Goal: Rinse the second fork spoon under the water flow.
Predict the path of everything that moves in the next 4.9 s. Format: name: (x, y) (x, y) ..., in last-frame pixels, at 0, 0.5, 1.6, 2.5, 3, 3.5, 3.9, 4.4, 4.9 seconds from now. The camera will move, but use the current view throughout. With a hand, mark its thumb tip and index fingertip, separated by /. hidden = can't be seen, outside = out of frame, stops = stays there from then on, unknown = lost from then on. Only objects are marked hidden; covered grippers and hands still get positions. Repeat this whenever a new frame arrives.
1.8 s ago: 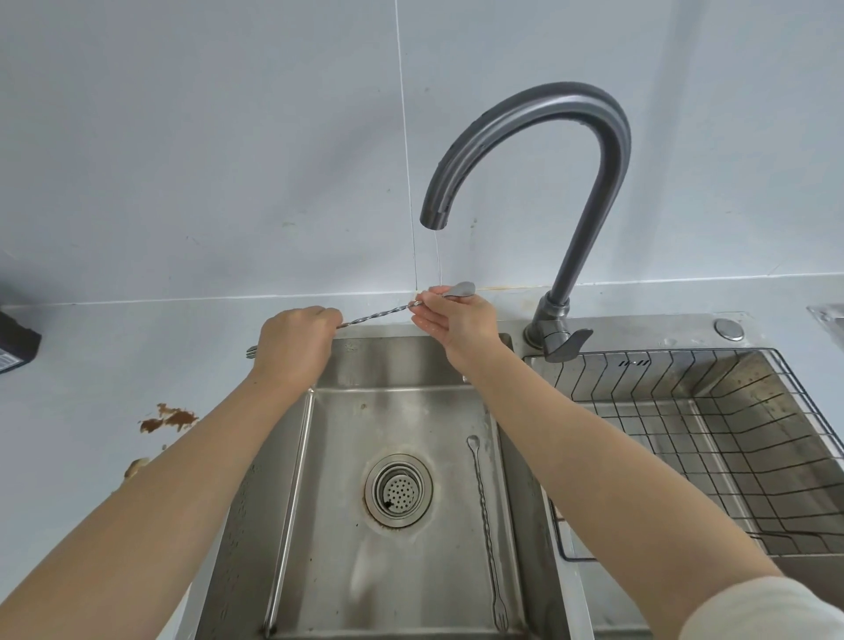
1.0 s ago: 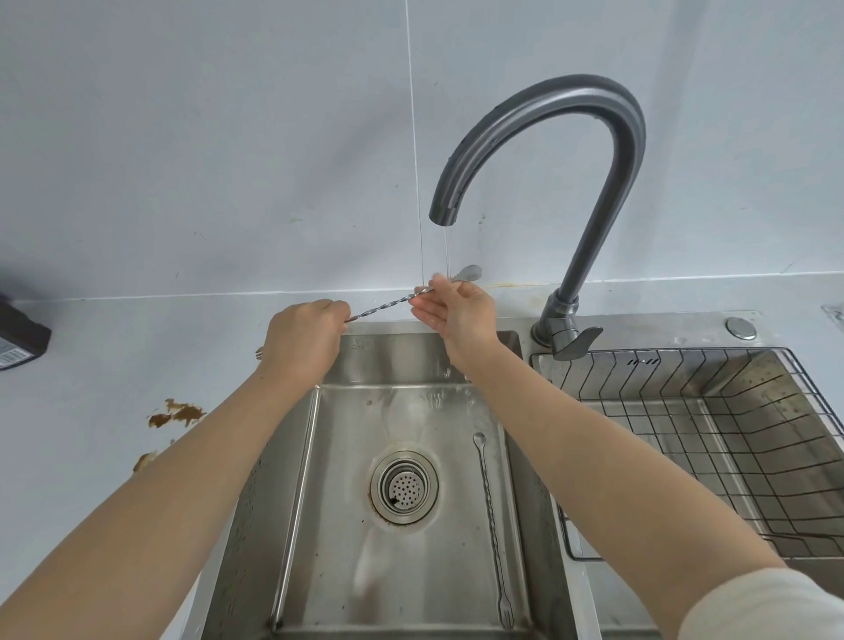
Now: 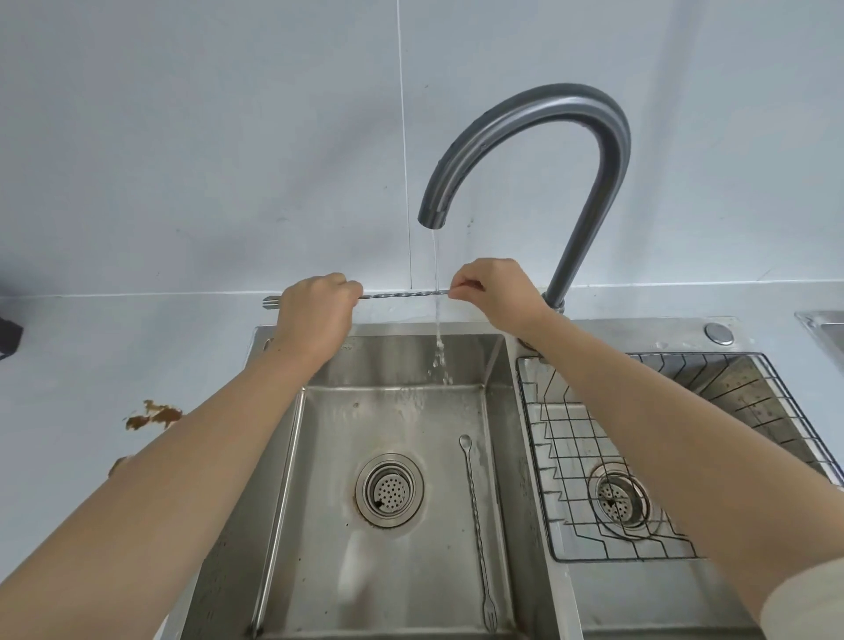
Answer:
twisted metal fork spoon: (380, 296) (381, 300) (415, 274) (439, 286) (434, 282) (430, 283) (427, 301) (411, 316) (404, 323)
left hand: (322, 338)/(338, 327) (323, 335)/(335, 328) (427, 284)/(425, 287) (437, 290)/(448, 294) (428, 285)/(434, 311) (415, 317)/(418, 326) (414, 330)/(408, 337) (401, 353)/(388, 361) (387, 358)/(372, 372)
right hand: (452, 285)/(453, 292) (439, 292)/(437, 302) (436, 283)/(438, 292) (444, 314)/(456, 309) (429, 273)/(436, 278) (431, 266)/(423, 266) (421, 291)/(422, 289) (419, 277)/(424, 289) (429, 276)/(429, 281)

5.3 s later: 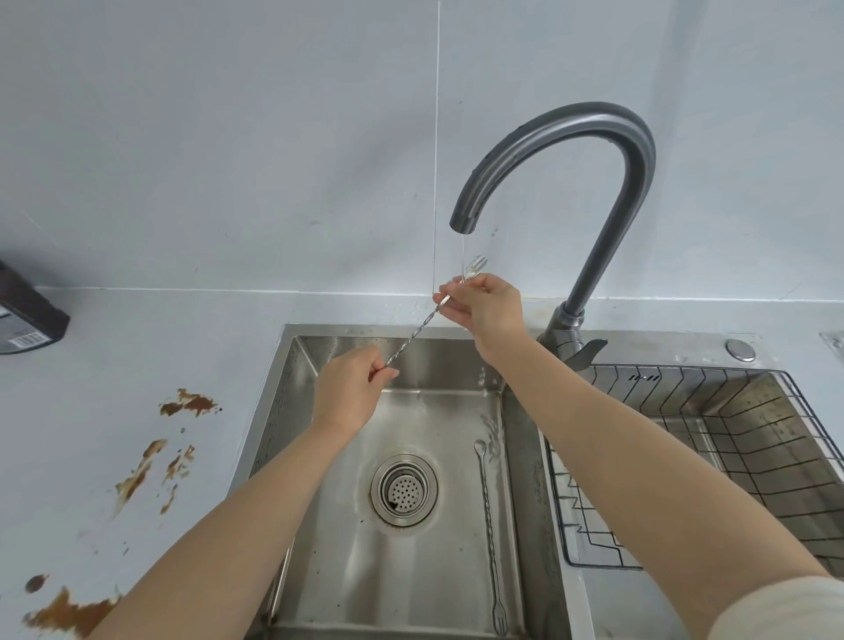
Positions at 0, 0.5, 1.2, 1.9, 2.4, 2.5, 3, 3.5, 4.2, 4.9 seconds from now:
twisted metal fork spoon: (417, 333) (403, 347) (395, 357) (396, 340) (401, 341) (405, 335) (385, 354) (420, 318) (492, 253) (505, 205)
left hand: (394, 368)/(378, 378) (382, 379)/(366, 389) (362, 395)/(351, 401) (356, 387)/(350, 389) (365, 370)/(358, 386) (368, 363)/(362, 377) (347, 389)/(347, 393) (386, 347)/(381, 355) (450, 288)/(449, 293) (473, 282)/(465, 297)
right hand: (448, 286)/(460, 288) (443, 293)/(459, 293) (468, 285)/(452, 303) (449, 263)/(457, 273) (465, 262)/(451, 275) (464, 262)/(458, 267) (451, 258)/(437, 280) (456, 268)/(445, 274) (462, 269)/(463, 264) (496, 220)/(493, 215)

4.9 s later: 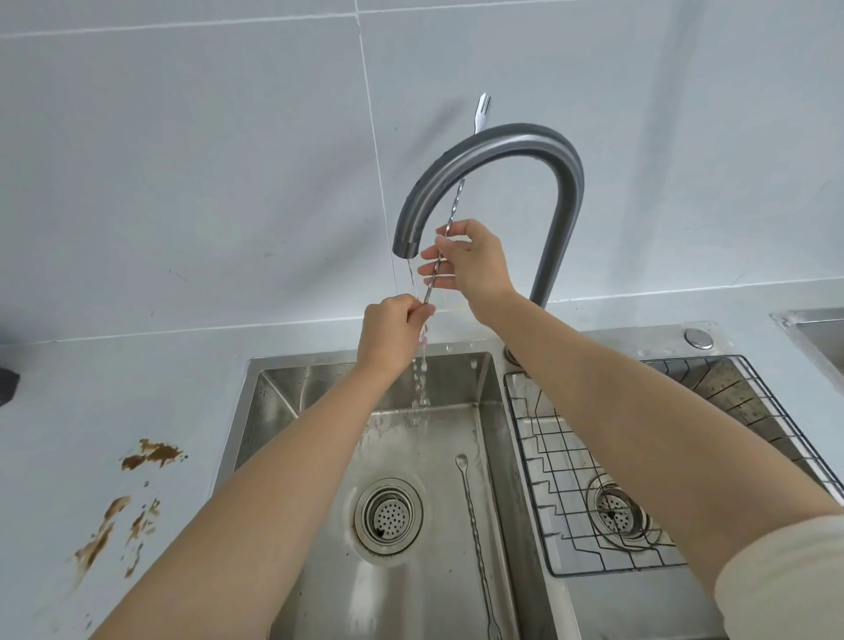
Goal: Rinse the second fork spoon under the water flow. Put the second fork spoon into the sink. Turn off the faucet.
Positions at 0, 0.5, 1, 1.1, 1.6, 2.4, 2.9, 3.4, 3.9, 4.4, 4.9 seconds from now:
twisted metal fork spoon: (450, 224) (460, 203) (445, 238) (437, 249) (409, 326) (397, 404) (429, 469) (441, 537) (439, 550) stops
left hand: (428, 301)/(423, 317) (412, 303)/(416, 303) (402, 332)/(408, 331) (401, 340)/(406, 350) (396, 397)/(390, 419) (395, 465)/(388, 492) (430, 521)/(425, 532) (433, 593)/(441, 605) (438, 599)/(441, 604) (410, 481)/(405, 498) (436, 194)/(420, 130)
right hand: (442, 239)/(439, 235) (454, 220)/(447, 212) (435, 256)/(430, 253) (424, 276)/(423, 267) (402, 314)/(402, 322) (400, 300)/(402, 305) (430, 407)/(428, 395) (453, 524)/(446, 517) (454, 534)/(447, 539) (455, 441)/(460, 437) (559, 353)/(561, 359)

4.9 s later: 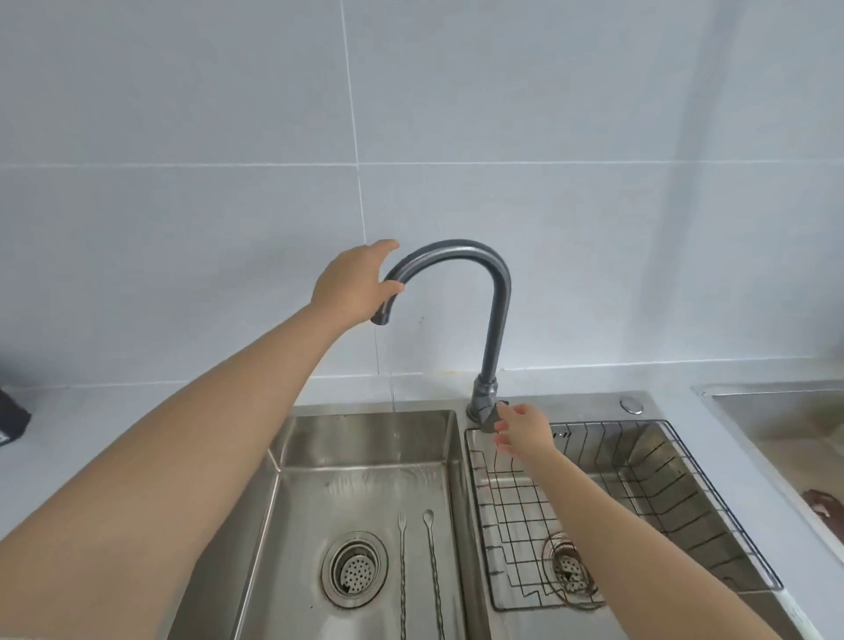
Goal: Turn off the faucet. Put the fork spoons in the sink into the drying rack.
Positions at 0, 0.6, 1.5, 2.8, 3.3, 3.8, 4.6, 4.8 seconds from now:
twisted metal fork spoon: (435, 583) (435, 583) hidden (441, 599) (428, 578) (411, 490) (583, 532) (583, 559)
left hand: (401, 281)/(394, 239) (409, 275)/(414, 265) (366, 256)/(360, 200) (428, 617)/(428, 607) (418, 598)/(417, 595) (383, 515)/(393, 511) (560, 524)/(571, 537) (559, 547)/(564, 556)
right hand: (501, 406)/(503, 411) (500, 389)/(494, 398) (452, 273)/(495, 220) (427, 549)/(431, 508) (423, 528)/(429, 501) (444, 462)/(436, 461) (650, 520)/(631, 521) (638, 542)/(623, 545)

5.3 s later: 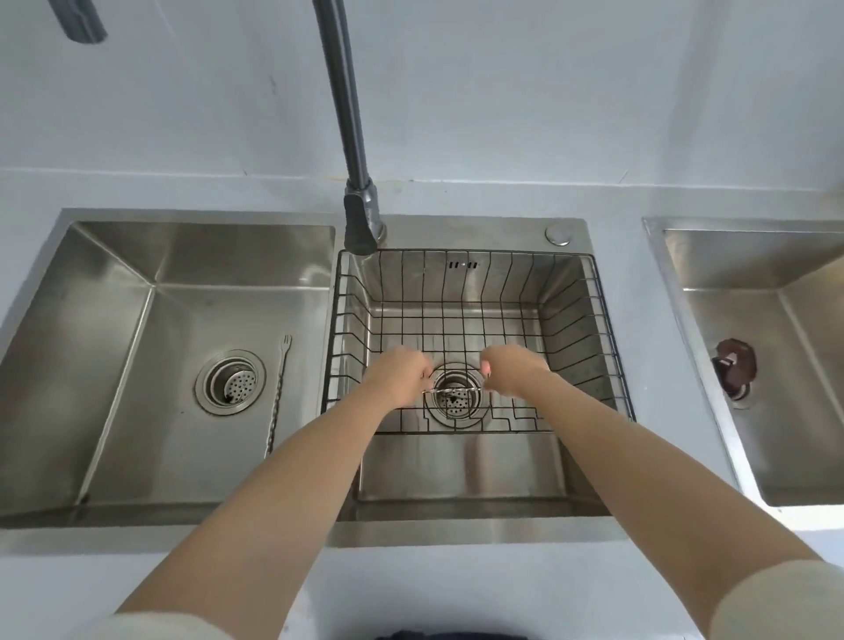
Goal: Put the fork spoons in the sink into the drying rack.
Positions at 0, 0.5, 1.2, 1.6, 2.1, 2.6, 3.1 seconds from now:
twisted metal fork spoon: (274, 416) (274, 416) (276, 409) (285, 411) (246, 379) (319, 286) (461, 345)
left hand: (428, 376)/(422, 380) (223, 357)/(225, 356) (251, 442)/(257, 434) (254, 442)/(260, 433) (202, 407)/(212, 398) (256, 293)/(278, 290) (409, 334)/(420, 342)
right hand: (490, 378)/(485, 369) (290, 303)/(290, 297) (276, 365)/(264, 369) (281, 372)/(279, 378) (265, 339)/(261, 346) (364, 264)/(356, 267) (518, 331)/(498, 334)

